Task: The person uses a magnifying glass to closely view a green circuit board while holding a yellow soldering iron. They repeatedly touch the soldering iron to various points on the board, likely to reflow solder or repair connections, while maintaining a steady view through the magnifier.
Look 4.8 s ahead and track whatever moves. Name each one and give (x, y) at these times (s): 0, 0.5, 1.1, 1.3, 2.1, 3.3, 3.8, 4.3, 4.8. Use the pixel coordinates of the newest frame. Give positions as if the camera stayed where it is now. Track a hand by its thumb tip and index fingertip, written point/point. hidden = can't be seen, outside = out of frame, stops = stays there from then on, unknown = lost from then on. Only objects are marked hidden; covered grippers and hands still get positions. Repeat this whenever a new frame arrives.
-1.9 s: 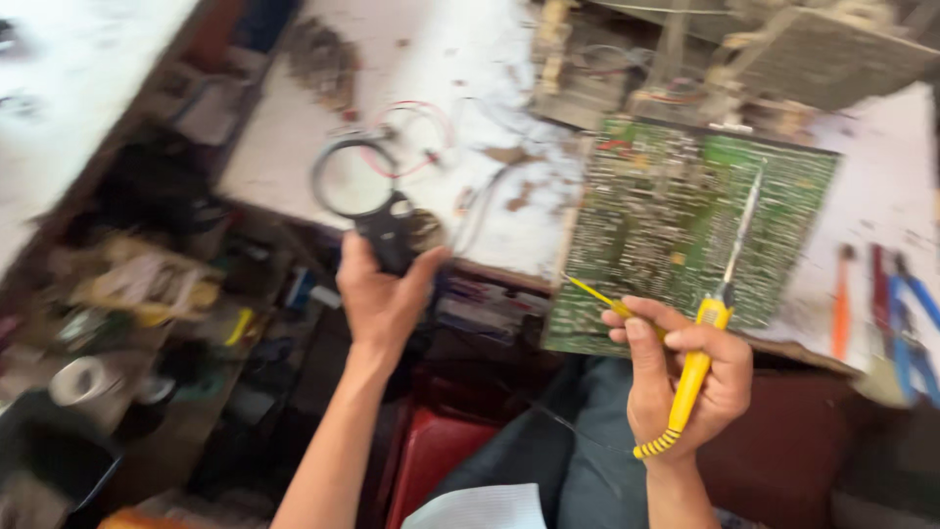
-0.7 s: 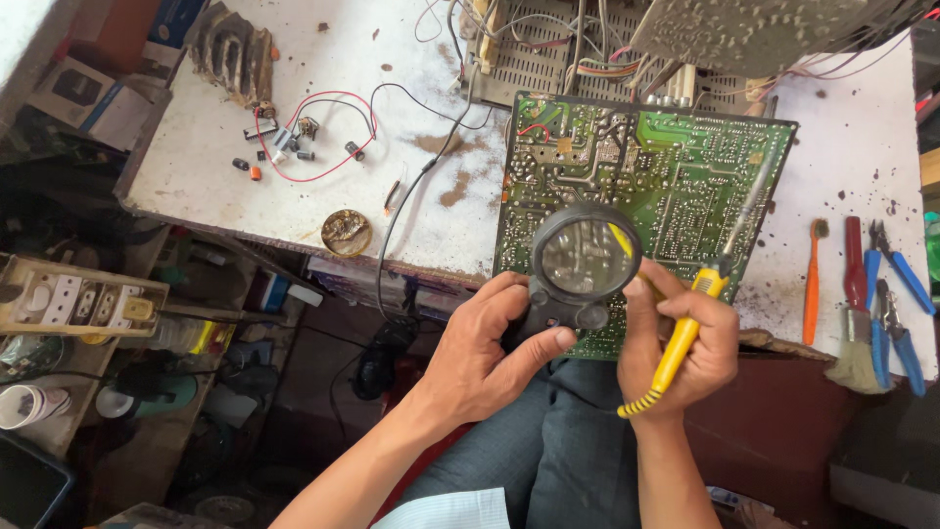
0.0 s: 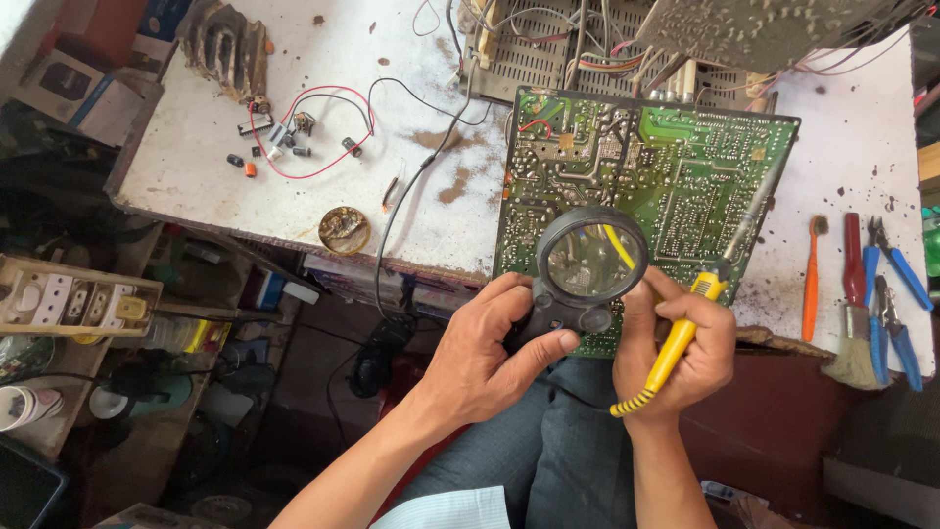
black magnifying glass: (582, 279) (581, 280) (578, 280) (576, 283) (578, 290) (577, 302) (576, 303) (547, 287) (532, 284)
yellow soldering iron: (705, 289) (685, 294) (689, 308) (680, 309) (675, 314) (696, 317) (692, 318) (853, 353) (864, 318)
thin yellow hand tool: (626, 257) (613, 262) (616, 265) (610, 267) (606, 278) (615, 286) (614, 288) (777, 274) (830, 264)
left hand: (573, 345)/(528, 329) (572, 346)/(529, 329) (570, 347)/(524, 331) (570, 349)/(525, 333) (570, 353)/(522, 337) (570, 364)/(521, 347) (567, 364)/(526, 345) (541, 352)/(501, 338) (525, 346)/(480, 340)
right hand: (634, 287)/(662, 306) (620, 293)/(648, 307) (619, 301)/(649, 317) (614, 302)/(640, 319) (611, 309)/(636, 326) (632, 312)/(659, 332) (627, 312)/(654, 333) (786, 314)/(801, 335) (830, 307)/(833, 307)

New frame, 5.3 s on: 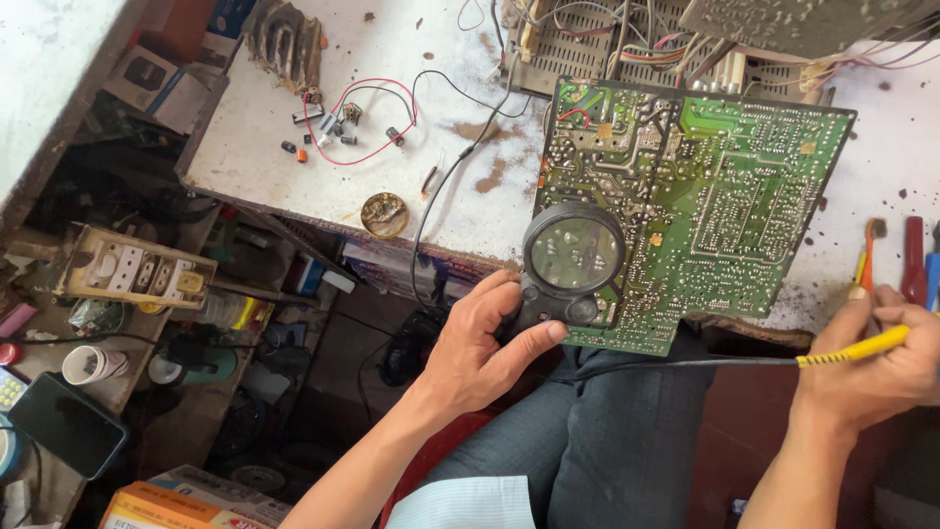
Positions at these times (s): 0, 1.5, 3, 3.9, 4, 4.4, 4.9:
black magnifying glass: (567, 270) (541, 267) (551, 271) (543, 270) stops
yellow soldering iron: (896, 336) (876, 333) (662, 284) (650, 292) (655, 296) (662, 285) (684, 279)
thin yellow hand tool: (861, 272) hidden (565, 268) (557, 267) (557, 269) (573, 263) (591, 249)
left hand: (561, 332)/(520, 323) (541, 329)/(539, 304) (547, 337)/(529, 315) (540, 338)/(526, 315) stops
right hand: (868, 308)/(875, 319) (842, 308)/(863, 320) (575, 300)/(624, 304) (563, 305)/(612, 313) (566, 306)/(616, 314) (578, 289)/(624, 301) (599, 275)/(642, 295)

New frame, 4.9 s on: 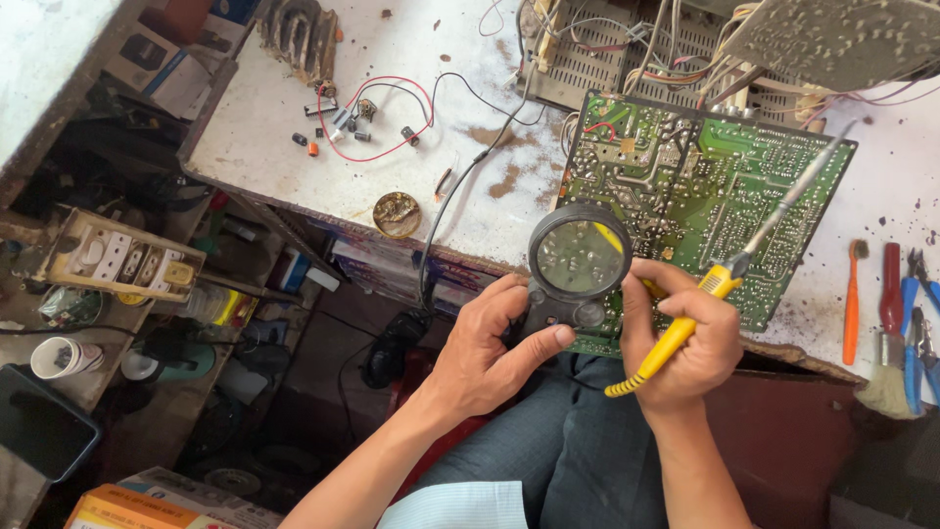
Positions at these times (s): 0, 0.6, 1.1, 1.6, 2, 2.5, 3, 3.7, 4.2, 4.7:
black magnifying glass: (571, 272) (573, 272) (572, 273) (571, 274) (573, 274) (571, 274) (573, 275) (580, 274) (588, 272) (590, 272)
yellow soldering iron: (714, 284) (706, 296) (702, 302) (703, 298) (706, 302) (697, 308) (700, 301) (716, 296) (715, 287) (722, 284)
thin yellow hand tool: (621, 251) (602, 271) (601, 267) (604, 267) (607, 266) (602, 270) (603, 268) (617, 267) (621, 265) (631, 262)
right hand: (626, 277)/(672, 297) (614, 295)/(667, 313) (610, 294)/(660, 315) (609, 291)/(661, 313) (611, 292)/(663, 314) (604, 296)/(652, 317) (606, 293)/(657, 315) (622, 291)/(672, 312) (634, 287)/(674, 305) (652, 279)/(686, 298)

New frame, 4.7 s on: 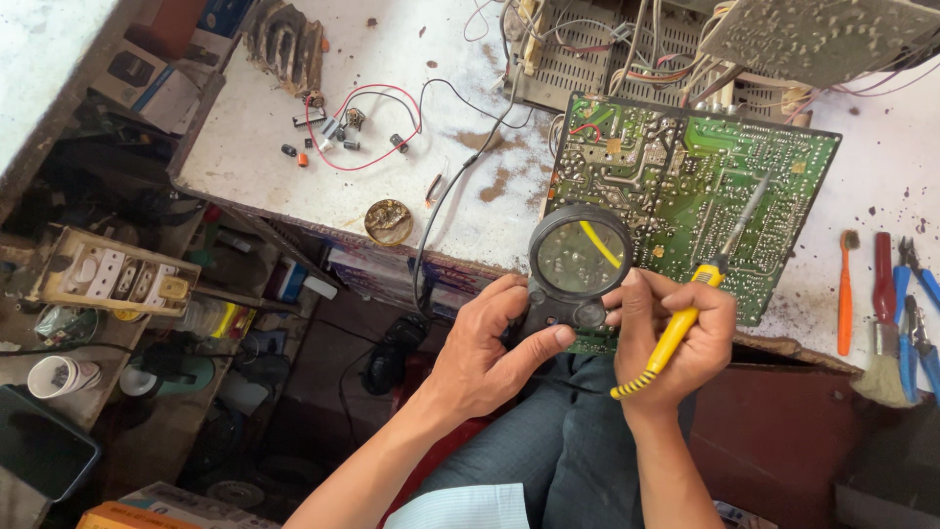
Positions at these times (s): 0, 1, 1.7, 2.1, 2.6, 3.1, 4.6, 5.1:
yellow soldering iron: (703, 281) (730, 291) (867, 350) (908, 411) (890, 373) (906, 376) (638, 367) (635, 364)
thin yellow hand tool: (614, 262) hidden (764, 277) (848, 316) (808, 294) (826, 309) stops
left hand: (569, 337)/(534, 326) (573, 339)/(526, 331) (570, 344)/(536, 332) (572, 346)/(532, 337) (574, 348)/(525, 340) (573, 343)/(516, 335) (556, 335)/(507, 329) (558, 335)/(507, 330)
right hand: (636, 278)/(670, 296) (646, 278)/(688, 304) (778, 315)/(816, 347) (840, 351)/(868, 370) (817, 334)/(838, 361) (879, 349)/(869, 357) (623, 355)/(626, 331) (620, 359)/(620, 333)

